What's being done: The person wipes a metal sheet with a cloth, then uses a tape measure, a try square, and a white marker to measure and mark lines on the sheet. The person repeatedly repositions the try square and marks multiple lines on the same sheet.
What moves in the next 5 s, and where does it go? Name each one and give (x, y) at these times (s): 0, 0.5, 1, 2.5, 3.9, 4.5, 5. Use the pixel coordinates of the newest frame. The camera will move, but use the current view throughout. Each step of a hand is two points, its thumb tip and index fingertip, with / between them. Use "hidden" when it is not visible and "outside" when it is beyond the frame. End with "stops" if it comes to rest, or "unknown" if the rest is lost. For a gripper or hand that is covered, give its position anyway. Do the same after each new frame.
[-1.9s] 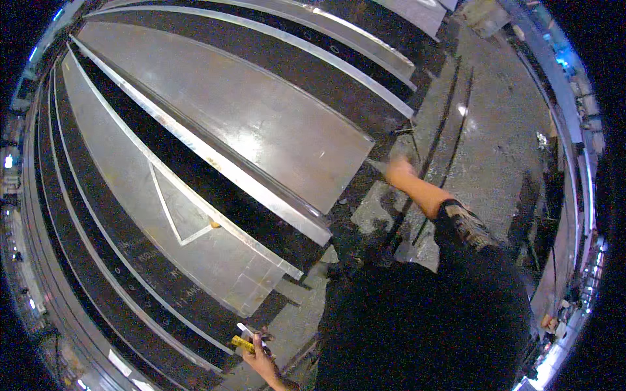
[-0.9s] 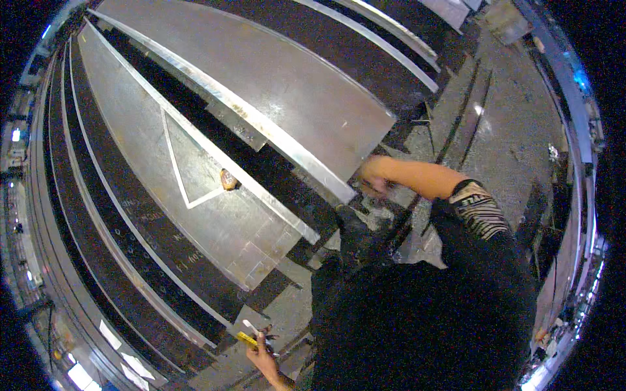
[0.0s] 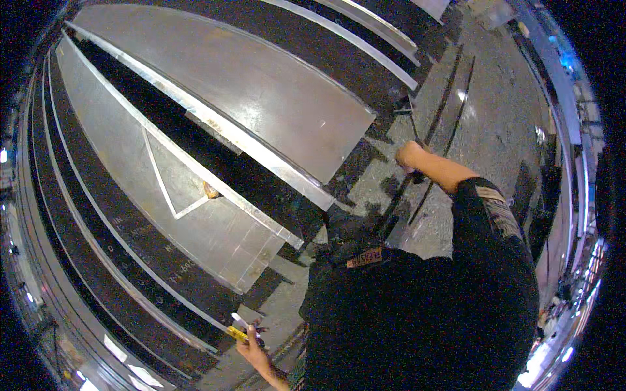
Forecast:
dirty brown cloth: (418, 172) (380, 133) (438, 193) (366, 162) (249, 72) stops
yellow measuring tape strip: (238, 334) (227, 324) (226, 323) (238, 341) (352, 164) (347, 187) (350, 186)
white marker stick: (243, 323) (232, 312) (232, 310) (239, 329) (396, 112) (416, 104) (406, 131)
left hand: (251, 324)/(251, 321) (238, 316)/(243, 315) (240, 309)/(243, 308) (246, 334)/(247, 330) (367, 165)/(359, 161) (361, 189)/(351, 201) (361, 183)/(349, 190)
right hand: (405, 163)/(400, 157) (387, 147)/(380, 142) (426, 180)/(424, 178) (376, 169)/(374, 156) (404, 118)/(396, 122) (413, 107)/(410, 104) (406, 136)/(404, 133)

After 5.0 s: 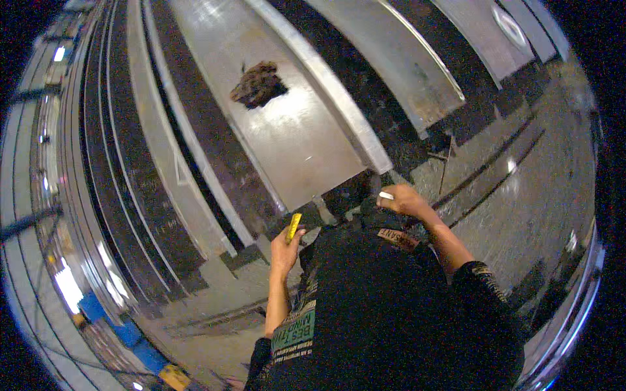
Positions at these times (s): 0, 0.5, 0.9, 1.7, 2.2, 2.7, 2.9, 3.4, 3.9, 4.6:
yellow measuring tape strip: (293, 227) (273, 275) (278, 304) (269, 301) (274, 266) (301, 237) (302, 187) (250, 116) (253, 127) (253, 127)
white marker stick: (386, 196) (316, 203) (311, 205) (307, 223) (339, 200) (328, 202) (349, 159) (303, 130) (390, 232) (385, 251)
L-shaped metal try square: (179, 183) (179, 183) (179, 183) (179, 183) (179, 183) (179, 183) (179, 183) (179, 183) (198, 175) (173, 182)
left hand: (303, 229)/(297, 228) (282, 276)/(281, 279) (289, 305)/(290, 312) (277, 298)/(278, 303) (284, 266)/(281, 262) (318, 226)/(307, 212) (275, 242)/(266, 235) (198, 257)/(193, 252) (191, 169)/(182, 167) (174, 175)/(176, 175)
right hand: (381, 202)/(385, 197) (307, 209)/(313, 211) (300, 206)/(303, 204) (298, 205)/(299, 211) (330, 209)/(331, 210) (323, 215)/(322, 210) (335, 172)/(339, 172) (281, 112)/(282, 115) (380, 235)/(395, 237) (374, 254)/(386, 256)

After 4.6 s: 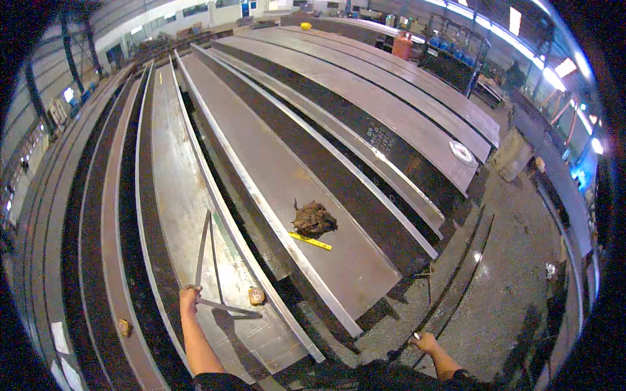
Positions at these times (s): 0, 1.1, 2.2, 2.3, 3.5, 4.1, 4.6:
white marker stick: (417, 336) (442, 355) outside outside outside outside outside
L-shaped metal try square: (197, 296) (391, 386) outside outside outside outside outside
left hand: (199, 288)/(199, 289) (388, 382)/(388, 374) unknown
right hand: (410, 342)/(417, 341) (428, 360)/(421, 354) outside outside outside outside outside

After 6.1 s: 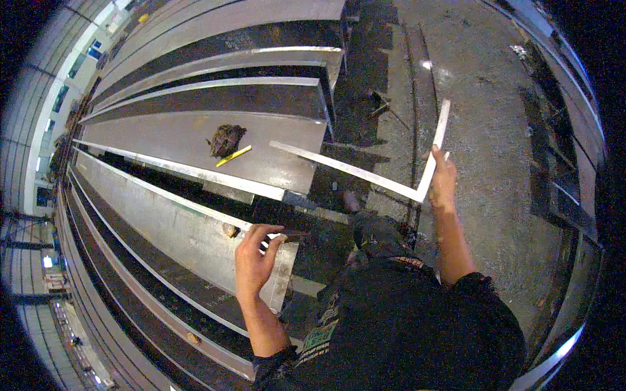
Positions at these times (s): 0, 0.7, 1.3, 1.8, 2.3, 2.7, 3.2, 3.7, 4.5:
white marker stick: (446, 156) (329, 169) (305, 164) (295, 161) (297, 156) (317, 119) (311, 122) (306, 124) (339, 65)
L-shaped metal try square: (419, 196) (308, 190) (288, 186) (268, 175) (272, 169) (306, 116) (298, 118) (303, 117) (334, 110)
left hand: (280, 236)/(277, 229) (240, 145)/(235, 145) (251, 167)/(248, 164) (188, 133)/(189, 137) (204, 132)/(213, 129) (226, 108)/(231, 110) (234, 114)/(235, 116) (200, 178)/(203, 176) (264, 157)/(261, 148)
right hand: (432, 146)/(424, 158) (315, 163)/(315, 170) (293, 169)/(301, 171) (286, 152)/(288, 157) (286, 149)/(286, 157) (306, 122)/(303, 113) (307, 125)/(301, 115) (310, 128)/(303, 116) (324, 67)/(332, 78)

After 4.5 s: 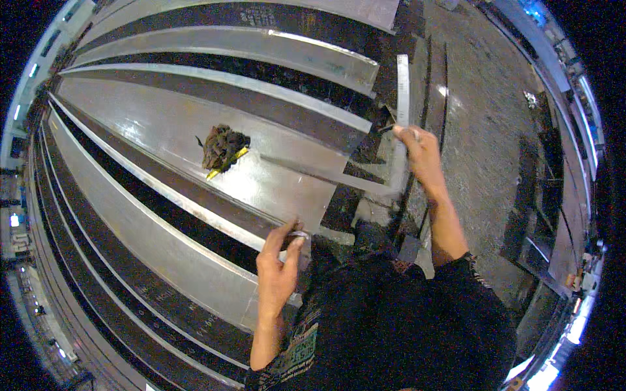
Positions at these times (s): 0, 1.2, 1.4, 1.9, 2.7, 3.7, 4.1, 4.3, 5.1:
white marker stick: (417, 135) (417, 185) (423, 209) (430, 234) (410, 192) (358, 131) stops
L-shaped metal try square: (393, 191) (328, 103) (326, 123) (335, 142) (340, 146) stops
left hand: (301, 238)/(295, 219) (242, 99)/(232, 103) (248, 89)/(241, 92) (268, 92)/(266, 92) stops
right hand: (400, 130)/(400, 144) (410, 186)/(413, 196) (418, 208)/(418, 216) (426, 233)/(427, 239) (414, 195)/(413, 195) (356, 139)/(368, 135) (349, 139)/(364, 135) (349, 140)/(362, 136) (351, 138)/(366, 133)

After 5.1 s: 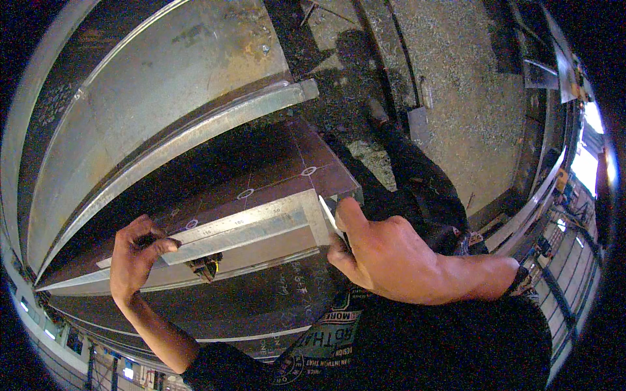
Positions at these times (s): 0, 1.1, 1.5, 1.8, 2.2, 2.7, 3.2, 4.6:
white marker stick: (331, 217) (361, 240) (396, 200) (425, 177) (506, 287) (522, 245) hidden hidden
L-shaped metal try square: (308, 196) (127, 258) (134, 230) (90, 230) (384, 225) (482, 260) outside (289, 189)
left hand: (177, 247)/(162, 244) (114, 317)/(100, 304) (122, 307)/(125, 309) (135, 335)/(139, 330) (278, 313)/(269, 305) (323, 360)/(329, 349) outside/(410, 385) (258, 161)/(257, 157)
right hand: (336, 252)/(349, 219) (372, 251)/(373, 231) (406, 208)/(403, 190) (419, 199)/(419, 175) (491, 284)/(485, 302) (516, 250)/(517, 247) unknown

